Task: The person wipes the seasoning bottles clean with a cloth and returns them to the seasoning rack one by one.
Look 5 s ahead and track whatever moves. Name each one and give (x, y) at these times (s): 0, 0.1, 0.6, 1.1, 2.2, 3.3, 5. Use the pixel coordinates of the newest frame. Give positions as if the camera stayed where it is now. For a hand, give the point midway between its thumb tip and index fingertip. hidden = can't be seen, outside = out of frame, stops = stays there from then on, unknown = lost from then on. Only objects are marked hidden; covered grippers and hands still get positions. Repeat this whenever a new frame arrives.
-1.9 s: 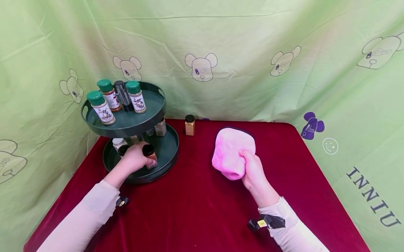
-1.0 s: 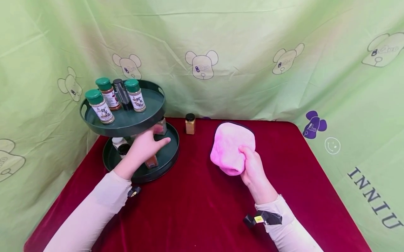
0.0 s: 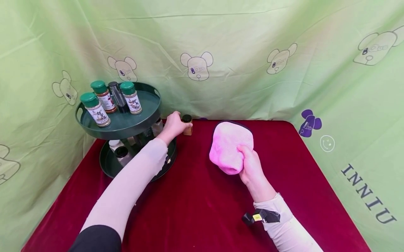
pink cleaning cloth: (230, 147) (230, 147) (230, 147) (231, 147) (231, 147) (229, 148) (204, 160)
black-capped jar of yellow seasoning: (187, 125) (187, 125) (188, 125) (188, 125) (198, 140) (200, 171) (199, 174)
left hand: (189, 119) (189, 120) (195, 123) (192, 124) (204, 140) (206, 172) (207, 171)
right hand: (241, 146) (241, 145) (241, 145) (241, 145) (242, 145) (240, 147) (212, 166)

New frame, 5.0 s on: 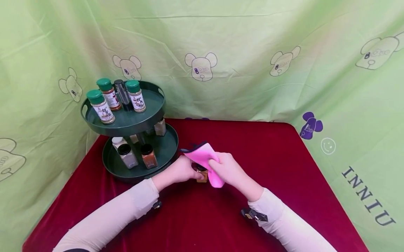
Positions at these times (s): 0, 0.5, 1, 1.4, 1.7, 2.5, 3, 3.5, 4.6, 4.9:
pink cleaning cloth: (206, 160) (202, 169) (196, 162) (197, 167) (198, 164) (211, 157) (215, 154) (212, 157) (218, 150) (216, 152)
right hand: (214, 165) (212, 168) (204, 164) (206, 166) (208, 164) (218, 159) (224, 155) (220, 158) (227, 148) (225, 150)

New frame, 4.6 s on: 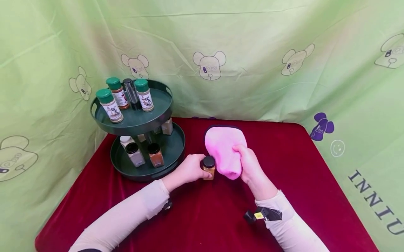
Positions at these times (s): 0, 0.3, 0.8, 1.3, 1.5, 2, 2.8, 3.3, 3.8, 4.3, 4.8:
pink cleaning cloth: (225, 150) (224, 152) (224, 152) (220, 155) (218, 159) (221, 154) (220, 155) (223, 153) (229, 149) stops
right hand: (235, 149) (233, 151) (234, 150) (230, 157) (226, 162) (231, 154) (230, 156) (233, 152) (240, 146) stops

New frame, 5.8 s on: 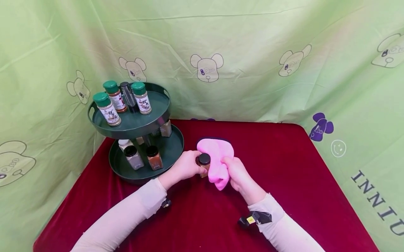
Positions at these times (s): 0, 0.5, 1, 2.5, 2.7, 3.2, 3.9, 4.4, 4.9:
pink cleaning cloth: (217, 160) (219, 156) (221, 153) (227, 150) (227, 150) (227, 150) (219, 157) (224, 153) (222, 156)
right hand: (225, 161) (228, 157) (231, 153) (237, 148) (238, 148) (237, 148) (227, 160) (234, 153) (232, 155)

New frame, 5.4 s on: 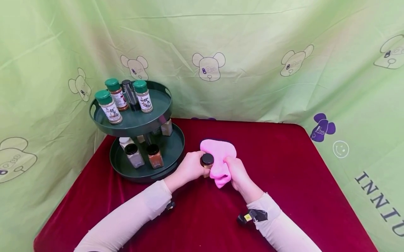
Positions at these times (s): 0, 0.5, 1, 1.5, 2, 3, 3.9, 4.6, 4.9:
pink cleaning cloth: (220, 159) (225, 152) (226, 152) (228, 150) (228, 151) (219, 158) (217, 158) (225, 151) (220, 155)
black-capped jar of yellow seasoning: (208, 165) (208, 165) (207, 165) (204, 162) (199, 147) (203, 139) (203, 141) stops
left hand: (214, 168) (214, 167) (213, 167) (210, 162) (204, 147) (207, 138) (207, 141) stops
right hand: (228, 161) (236, 151) (238, 149) (238, 147) (236, 147) (231, 152) (227, 155) (234, 148) (228, 152)

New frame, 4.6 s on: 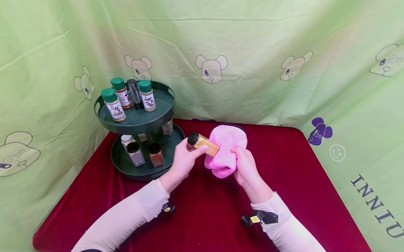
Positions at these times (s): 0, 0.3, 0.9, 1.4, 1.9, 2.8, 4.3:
pink cleaning cloth: (226, 151) (221, 155) (224, 155) (226, 155) (226, 156) (227, 157) (237, 156)
black-capped jar of yellow seasoning: (204, 144) (206, 144) (198, 141) (187, 141) (178, 137) (174, 137) (171, 141)
left hand: (207, 144) (209, 142) (202, 140) (192, 140) (183, 130) (178, 129) (175, 141)
right hand: (235, 149) (229, 153) (234, 153) (238, 154) (237, 155) (238, 157) (248, 156)

